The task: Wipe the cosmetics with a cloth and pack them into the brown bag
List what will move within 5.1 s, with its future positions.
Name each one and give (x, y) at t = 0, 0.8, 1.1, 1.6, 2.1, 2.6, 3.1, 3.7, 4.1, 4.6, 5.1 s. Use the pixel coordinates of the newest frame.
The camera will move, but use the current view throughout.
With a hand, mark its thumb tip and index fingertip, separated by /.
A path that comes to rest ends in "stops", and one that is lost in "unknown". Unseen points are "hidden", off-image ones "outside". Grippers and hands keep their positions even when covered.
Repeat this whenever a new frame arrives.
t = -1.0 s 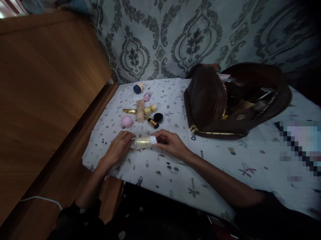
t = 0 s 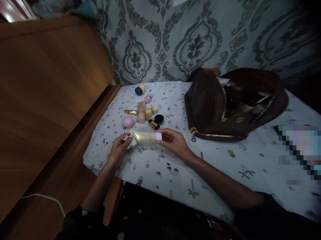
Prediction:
pale yellow tube with white cap: (146, 137) (156, 134) (157, 135) (160, 138) (160, 140) (153, 146) (153, 148) (153, 148) (150, 152) (149, 149) (150, 148)
small white wiping cloth: (130, 141) (145, 148) (147, 151) (139, 148) (164, 153) (144, 137) (144, 139) (140, 141) (139, 144) (137, 151) (137, 148)
left hand: (134, 138)/(133, 135) (148, 143)/(144, 142) (151, 149)/(149, 146) (140, 150)/(142, 144) (154, 155)/(165, 148) (138, 139)/(147, 131) (138, 140)/(147, 134) (139, 139)/(145, 135) (143, 138)/(140, 146) (140, 134)/(140, 142) (140, 137)/(140, 142)
right hand: (156, 142)/(156, 133) (161, 134)/(160, 130) (160, 134)/(158, 130) (161, 131)/(158, 129) (162, 128)/(152, 139) (153, 149)/(149, 134) (151, 154)/(149, 138) (153, 157)/(146, 139) (154, 158)/(142, 145) (152, 159)/(144, 141) (152, 156)/(145, 141)

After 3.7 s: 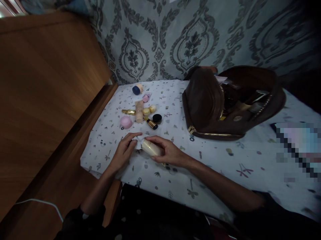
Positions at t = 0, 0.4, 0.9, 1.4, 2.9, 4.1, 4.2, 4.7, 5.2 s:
pale yellow tube with white cap: (151, 149) (148, 153) (147, 149) (148, 149) (149, 144) (150, 140) (151, 138) (156, 138) (160, 134)
small white wiping cloth: (138, 142) (137, 145) (135, 151) (135, 149) (136, 139) (140, 141) (142, 139) (149, 127) (157, 145)
left hand: (137, 140)/(143, 136) (141, 138)/(138, 147) (138, 135)/(138, 142) (138, 138)/(138, 143) (137, 136)/(135, 143) (135, 128)/(141, 133) (136, 128)/(142, 129) (149, 132)/(151, 129) (157, 148)/(164, 143)
right hand: (152, 158)/(143, 140) (152, 159)/(140, 145) (151, 159)/(142, 142) (150, 157)/(143, 142) (150, 153)/(145, 138) (151, 149)/(148, 132) (152, 146)/(149, 129) (157, 139)/(152, 128) (162, 130)/(157, 129)

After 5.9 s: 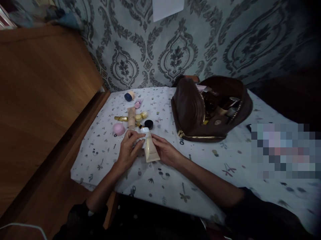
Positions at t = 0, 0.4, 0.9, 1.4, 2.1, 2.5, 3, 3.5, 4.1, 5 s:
pale yellow tube with white cap: (149, 146) (155, 140) (157, 148) (200, 128) (242, 49) (209, 73) (199, 80) (195, 84) (194, 82) hidden
small white wiping cloth: (141, 140) (153, 155) (151, 143) (166, 124) (208, 81) (205, 85) (205, 84) (206, 85) (205, 84) (114, 109)
left hand: (143, 139)/(146, 135) (153, 154)/(159, 149) (152, 142)/(155, 136) (177, 116)/(166, 113) (211, 81)/(210, 81) (207, 88)/(207, 82) (209, 86)/(207, 83) (208, 86)/(207, 82) (207, 84)/(208, 84) (120, 106)/(118, 108)
right hand: (150, 140)/(146, 136) (156, 133)/(150, 139) (154, 133)/(148, 143) (221, 145)/(195, 119) (253, 39)/(243, 44) (214, 63)/(209, 69) (201, 74)/(197, 76) (198, 81)/(196, 84) (197, 84)/(191, 86) (212, 96)/(200, 96)

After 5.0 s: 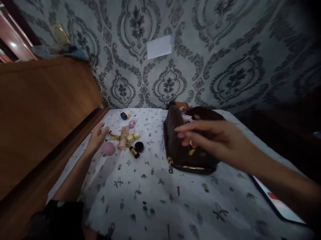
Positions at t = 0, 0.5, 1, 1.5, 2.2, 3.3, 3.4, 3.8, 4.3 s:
small white wiping cloth: (105, 129) (115, 136) (101, 137) (100, 136) (105, 140) (117, 165) (119, 167) (127, 170) (115, 169)
pink and white tube: (132, 124) (132, 124) (132, 124) (131, 122) (129, 169) (131, 170) (132, 170) (133, 171) (130, 170)
left hand: (110, 127)/(110, 128) (115, 136)/(118, 134) (102, 135)/(105, 135) (102, 135)/(101, 131) (106, 140)/(109, 138) (114, 163)/(121, 160) (116, 166)/(123, 159) (120, 176)/(129, 167) (110, 169)/(118, 163)
right hand: (185, 134)/(175, 132) (134, 159)/(128, 156) (129, 136)/(131, 132) (127, 124)/(131, 122) (132, 177)/(133, 170) (134, 175)/(136, 170) (134, 175)/(135, 170) (134, 176)/(135, 171) (132, 176)/(135, 172)

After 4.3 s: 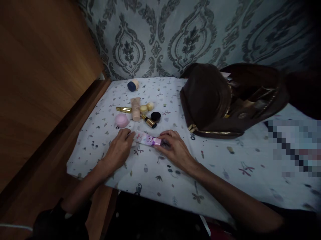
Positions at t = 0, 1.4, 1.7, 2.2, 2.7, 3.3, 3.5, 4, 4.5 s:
small white wiping cloth: (134, 139) (127, 130) (159, 145) (133, 146) (147, 144) (133, 144) (140, 147) (133, 142) (160, 154)
pink and white tube: (149, 140) (148, 139) (161, 144) (149, 147) (153, 147) (149, 146) (150, 146) (151, 143) (152, 130)
left hand: (129, 140)/(137, 134) (129, 126)/(129, 126) (155, 149)/(162, 140) (136, 144)/(133, 149) (146, 140)/(149, 134) (129, 142)/(135, 136) (138, 143)/(143, 135) (137, 140)/(137, 134) (163, 140)/(159, 134)
right hand: (154, 145)/(156, 141) (159, 147)/(156, 137) (157, 148)/(157, 141) (156, 147)/(156, 145) (157, 149)/(156, 146) (157, 151)/(153, 142) (155, 151)/(155, 144) (157, 146)/(158, 146) (160, 147)/(161, 148)

